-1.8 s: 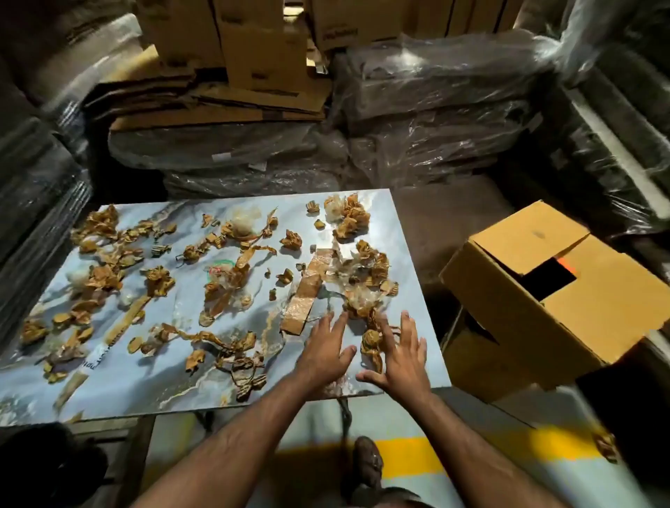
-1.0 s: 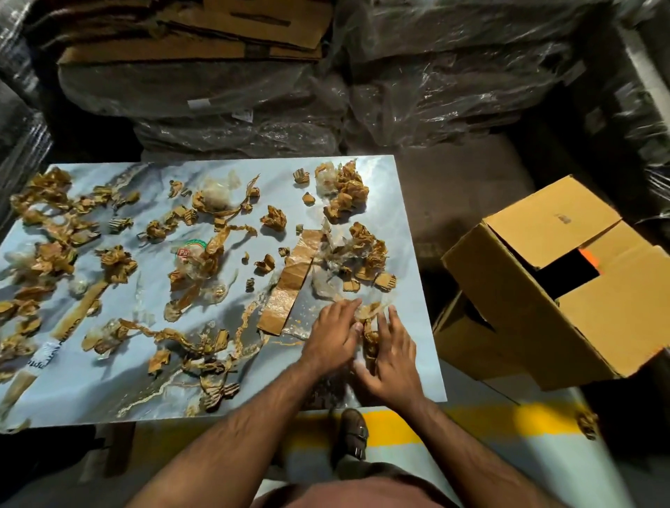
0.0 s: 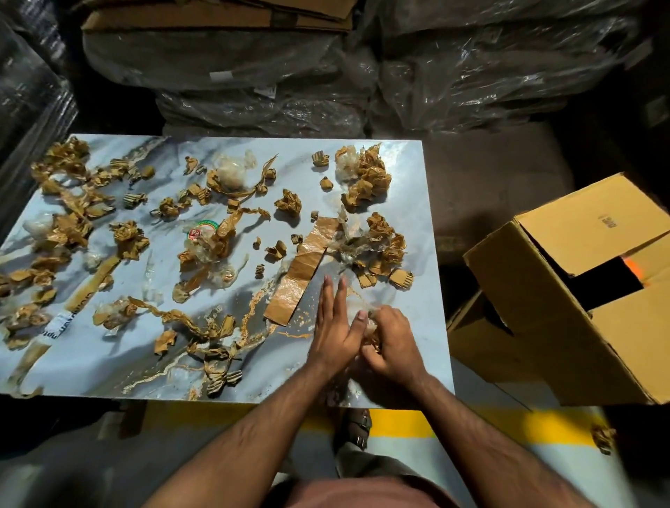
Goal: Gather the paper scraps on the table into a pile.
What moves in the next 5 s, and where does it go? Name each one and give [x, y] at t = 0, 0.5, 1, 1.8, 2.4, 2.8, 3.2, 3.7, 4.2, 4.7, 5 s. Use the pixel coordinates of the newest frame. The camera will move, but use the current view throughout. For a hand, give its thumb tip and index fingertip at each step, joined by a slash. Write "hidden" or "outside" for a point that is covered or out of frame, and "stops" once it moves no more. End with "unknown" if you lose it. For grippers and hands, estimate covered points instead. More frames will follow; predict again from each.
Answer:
small wad of brown paper and plastic: [370, 330] [374, 346] [344, 309] [164, 202] [199, 221] [200, 223] [193, 228] [198, 216] stops
left hand: [363, 310]/[343, 277] [375, 322]/[363, 284] [315, 278]/[344, 280] [147, 218]/[152, 208] [195, 229]/[197, 215] [188, 240]/[180, 197] [170, 242]/[160, 203] [283, 256]/[292, 233] [365, 262]/[354, 218] [361, 260]/[357, 214] [364, 249]/[367, 228]
right hand: [364, 342]/[369, 320] [361, 352]/[377, 299] [331, 316]/[334, 307] [133, 181]/[169, 199] [174, 203]/[192, 187] [184, 228]/[178, 199] [198, 233]/[183, 208] [330, 269]/[319, 252] [356, 286]/[394, 224] [358, 272]/[370, 257] [353, 277]/[371, 236]

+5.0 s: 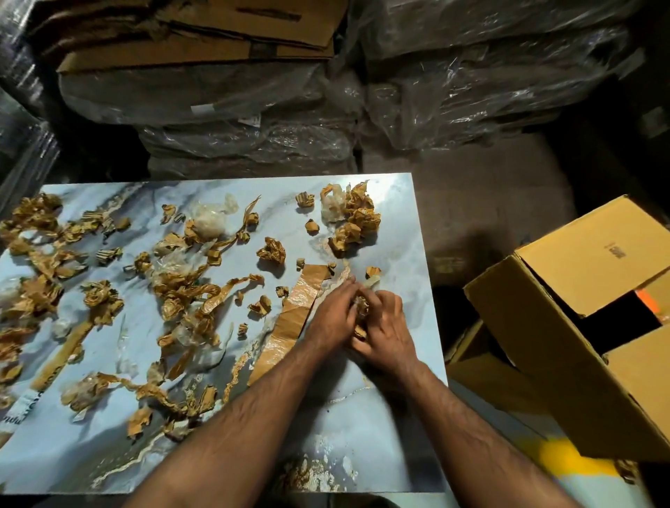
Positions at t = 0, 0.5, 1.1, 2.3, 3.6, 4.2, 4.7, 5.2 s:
bunch of cardboard scraps and clear film: [361, 309] [363, 312] [360, 324] [354, 340] [178, 291] [191, 298] [202, 299] [185, 293]
left hand: [355, 302]/[357, 276] [357, 299]/[360, 270] [361, 293]/[364, 291] [345, 345]/[343, 331] [161, 306]/[157, 275] [171, 295]/[166, 268] [183, 298]/[179, 276] [166, 293]/[138, 260]
right hand: [344, 335]/[361, 288] [359, 312]/[363, 299] [348, 341]/[375, 314] [357, 342]/[364, 334] [131, 275]/[169, 269] [169, 302]/[177, 270] [192, 295]/[185, 280] [194, 307]/[181, 291]

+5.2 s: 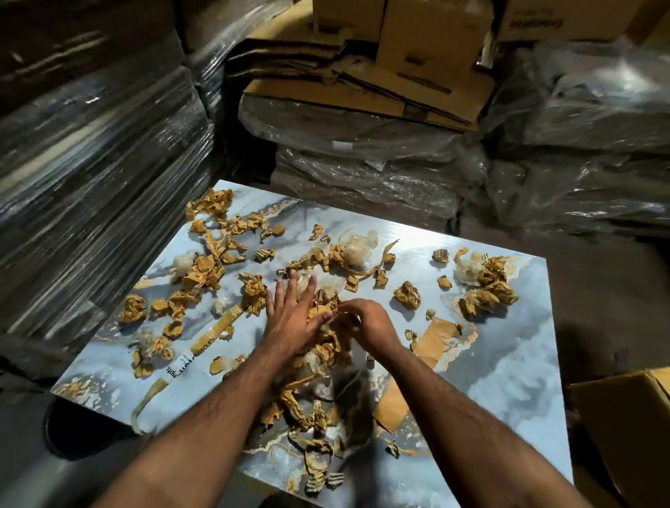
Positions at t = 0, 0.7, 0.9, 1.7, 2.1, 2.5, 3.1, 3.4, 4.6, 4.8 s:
clump of crumpled brown paper and plastic: [486, 283] [486, 283] [482, 284] [482, 286] [483, 295] [474, 297] [468, 301] [465, 310] [462, 316] [461, 317]
left hand: [329, 308]/[310, 272] [432, 321]/[429, 306] [460, 309]/[455, 286] [506, 266]/[497, 251] [498, 273]/[495, 278] [488, 269]/[484, 262] [483, 289]/[471, 277] [477, 280]/[469, 264] [481, 283]/[489, 286] [484, 283]/[481, 276]
right hand: [344, 327]/[337, 310] [476, 333]/[475, 314] [485, 315]/[504, 288] [452, 310]/[479, 283] [466, 308]/[484, 294] [459, 312]/[487, 272] [475, 311]/[479, 294] [469, 327]/[479, 299] [455, 325]/[479, 291] [459, 323]/[476, 290]

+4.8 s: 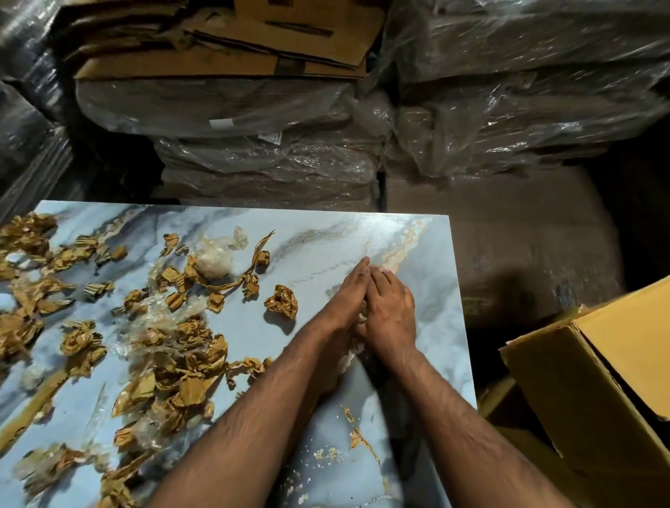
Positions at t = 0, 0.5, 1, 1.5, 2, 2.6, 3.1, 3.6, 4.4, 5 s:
clump of crumpled brown paper and plastic: [363, 306] [362, 319] [359, 318] [363, 317] [358, 316] [236, 348] [119, 358] [123, 357] [112, 371] [96, 410]
heap of brown paper and printed plastic: [164, 406] [164, 406] [164, 406] [164, 406] [164, 406] [164, 406] [164, 406] [138, 419] [105, 444] [30, 490]
left hand: [365, 267]/[368, 256] [359, 279]/[376, 286] [355, 272]/[354, 288] [356, 292]/[363, 288] [357, 307]/[353, 290] [231, 330]/[229, 316] [116, 363]/[130, 333] [143, 384]/[150, 344] [128, 382]/[115, 337] [33, 470]/[44, 435]
right hand: [354, 318]/[367, 274] [356, 334]/[360, 296] [355, 327]/[357, 295] [356, 320]/[363, 285] [354, 331]/[351, 295] [245, 361]/[233, 323] [105, 392]/[141, 339] [97, 418]/[146, 335] [144, 395]/[138, 349] [174, 493]/[173, 462]

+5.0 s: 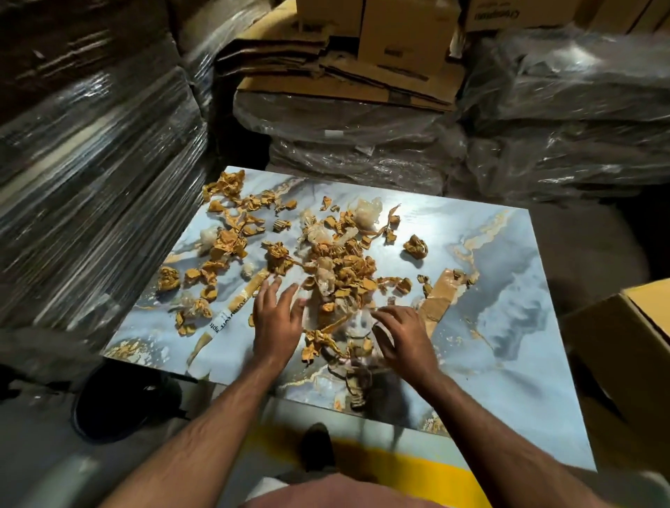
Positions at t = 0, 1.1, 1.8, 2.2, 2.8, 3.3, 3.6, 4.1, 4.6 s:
twisted brown paper and corrugated scraps: [343, 356] [325, 349] [327, 354] [346, 296] [338, 269] hidden hidden hidden hidden
heap of brown paper and printed plastic: [340, 288] [340, 288] [340, 288] [340, 288] [333, 257] [332, 254] [331, 254] [332, 256] [336, 257]
left hand: [299, 299]/[295, 286] [317, 355]/[314, 332] [316, 352]/[309, 335] [306, 304]/[301, 294] [327, 244]/[324, 237] [334, 255]/[327, 237] [343, 257]/[333, 236] [350, 275]/[332, 235] [344, 264]/[335, 234]
right hand: [376, 330]/[374, 313] [310, 395]/[322, 339] [323, 374]/[325, 351] [341, 312]/[345, 267] [338, 243]/[342, 238] [326, 262]/[333, 240] [325, 263]/[330, 237] [328, 250]/[332, 235] [356, 256]/[343, 237]

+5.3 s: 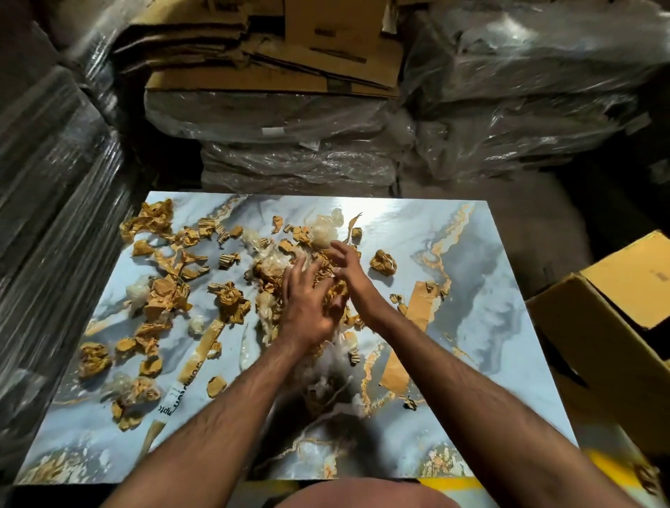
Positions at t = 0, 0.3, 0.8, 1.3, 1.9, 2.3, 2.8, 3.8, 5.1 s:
flat strip of brown tape: [411, 333] [411, 333] [413, 336] [415, 319] [411, 280] [432, 278] [402, 246] [403, 250] [416, 260]
crumpled brown paper ball: [382, 263] [382, 263] [382, 263] [382, 263] [388, 265] [389, 276] [377, 260] [393, 278] [418, 295]
ball of clear plastic film: [325, 229] [325, 229] [325, 229] [325, 229] [325, 229] [325, 229] [325, 229] [339, 236] [406, 267]
heap of brown paper and printed plastic: [298, 293] [289, 296] [301, 303] [286, 288] stops
left hand: [336, 302]/[334, 278] [327, 287]/[325, 280] [298, 276]/[278, 255] [353, 293]/[368, 267] [388, 263]/[386, 239] [396, 270]/[394, 249] [373, 235]/[360, 212] [364, 234]/[356, 228] [405, 255]/[388, 231]
right hand: [332, 271]/[327, 247] [337, 249]/[322, 243] [395, 330]/[401, 314] [371, 353]/[415, 313] [400, 296]/[401, 289] [398, 292]/[413, 295] [380, 269]/[380, 248] [385, 276]/[395, 265] [417, 292]/[421, 270]

